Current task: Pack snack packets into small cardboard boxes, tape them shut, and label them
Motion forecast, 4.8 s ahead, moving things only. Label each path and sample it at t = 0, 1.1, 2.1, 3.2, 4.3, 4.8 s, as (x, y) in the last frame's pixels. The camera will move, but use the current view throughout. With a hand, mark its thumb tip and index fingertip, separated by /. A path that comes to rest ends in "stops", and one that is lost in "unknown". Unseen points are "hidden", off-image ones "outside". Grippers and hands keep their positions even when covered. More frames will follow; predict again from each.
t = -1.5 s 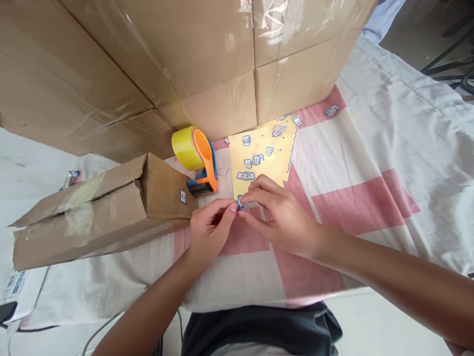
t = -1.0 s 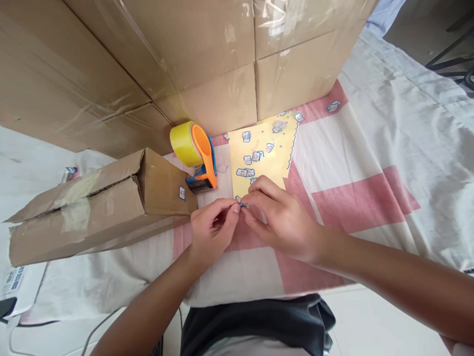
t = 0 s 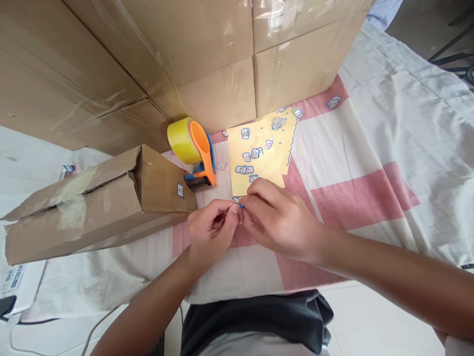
small white and blue sticker: (239, 203) (241, 207) (237, 209) (245, 200) (282, 146) (289, 140)
left hand: (235, 206)/(238, 216) (237, 211)/(241, 217) (237, 215)/(237, 223) (231, 207)/(233, 216) (272, 156)/(264, 162) (268, 156)/(261, 154)
right hand: (247, 205)/(246, 213) (249, 208)/(250, 222) (243, 214)/(247, 224) (255, 198)/(260, 205) (292, 144)/(293, 151) (295, 138)/(297, 146)

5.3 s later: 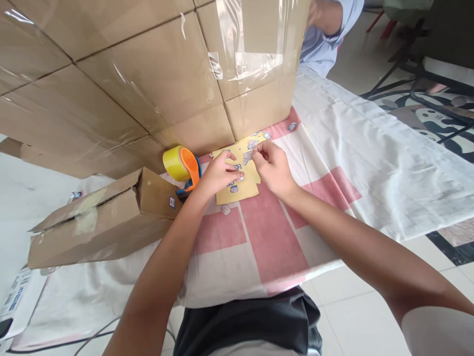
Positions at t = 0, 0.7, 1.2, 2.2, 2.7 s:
small white and blue sticker: (250, 152) (243, 159) (193, 197) (171, 207) (172, 204)
left hand: (243, 175)/(237, 164) (231, 178)/(235, 172) (76, 218)/(85, 199) (73, 222)/(88, 203) (73, 220)/(87, 203)
right hand: (255, 154)/(257, 158) (250, 157)/(252, 163) (193, 199)/(192, 201) (180, 219)/(170, 209) (174, 229)/(165, 209)

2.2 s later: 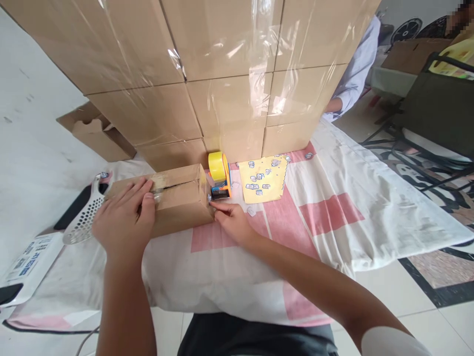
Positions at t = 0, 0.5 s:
right hand: (217, 212)/(207, 202) (209, 220)/(202, 201)

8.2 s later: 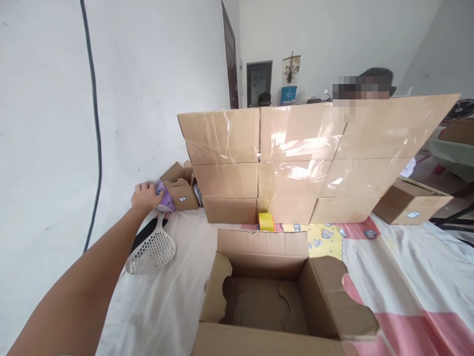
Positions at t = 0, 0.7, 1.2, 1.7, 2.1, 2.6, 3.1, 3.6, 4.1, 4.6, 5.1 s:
small brown cardboard box: (267, 302) (260, 300) (260, 289) (257, 292) (257, 290) (252, 310) (252, 311) (251, 286) stops
purple soft packet: (164, 198) (108, 180) (289, 304) (259, 304) (259, 304) (259, 304) (259, 304) hidden hidden hidden hidden
left hand: (167, 191)/(159, 186) (112, 193)/(77, 175) (260, 301)/(280, 285) (229, 291)/(231, 260) (235, 294)/(225, 272) (213, 291)/(211, 255) outside/(210, 299) (205, 306)/(212, 289) (251, 333)/(259, 311) (249, 331)/(258, 310) (249, 286)/(250, 272)

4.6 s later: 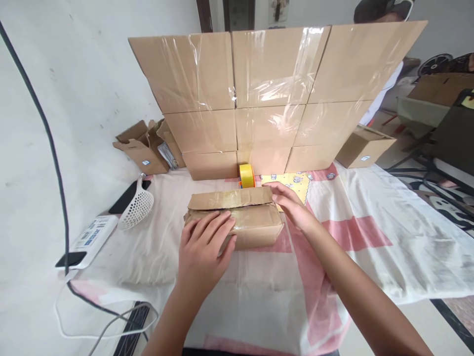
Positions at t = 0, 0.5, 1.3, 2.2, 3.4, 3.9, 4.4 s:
small brown cardboard box: (236, 218) (240, 216) (241, 216) (241, 215) (239, 204) stops
orange and blue tape dispenser with yellow tape: (247, 176) (247, 176) (247, 176) (247, 176) (307, 137) (284, 142) (286, 141)
left hand: (230, 235)/(236, 221) (229, 209)/(230, 201) (223, 205)/(228, 214) (229, 221)/(234, 207) (249, 184)/(245, 172) (291, 165)/(286, 171) (285, 172)/(278, 173)
right hand: (270, 196)/(262, 188) (270, 201)/(263, 190) (270, 201)/(263, 189) (266, 178)/(260, 177) (337, 115)/(307, 124) (299, 131)/(283, 137) (296, 136)/(295, 149)

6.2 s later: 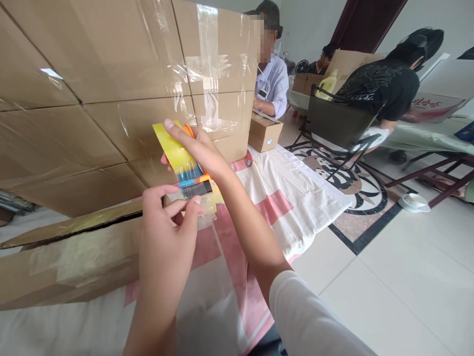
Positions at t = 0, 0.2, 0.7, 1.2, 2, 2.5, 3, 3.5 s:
orange and blue tape dispenser with yellow tape: (183, 158) (187, 156) (184, 156) (187, 158) (202, 157) (193, 169) (197, 157) (203, 155)
left hand: (200, 198)/(179, 195) (203, 196)/(184, 201) (208, 202)/(189, 212) (209, 205)/(193, 212) (215, 212)/(197, 210) (210, 206)/(216, 214) (206, 211)/(215, 220) (210, 212)/(220, 212)
right hand: (152, 111)/(166, 144) (161, 106)/(172, 140) (182, 101)/(166, 131) (187, 113)/(191, 136) (197, 110)/(190, 131) (166, 146)/(173, 151) (182, 145)/(184, 138) (193, 144)/(199, 137)

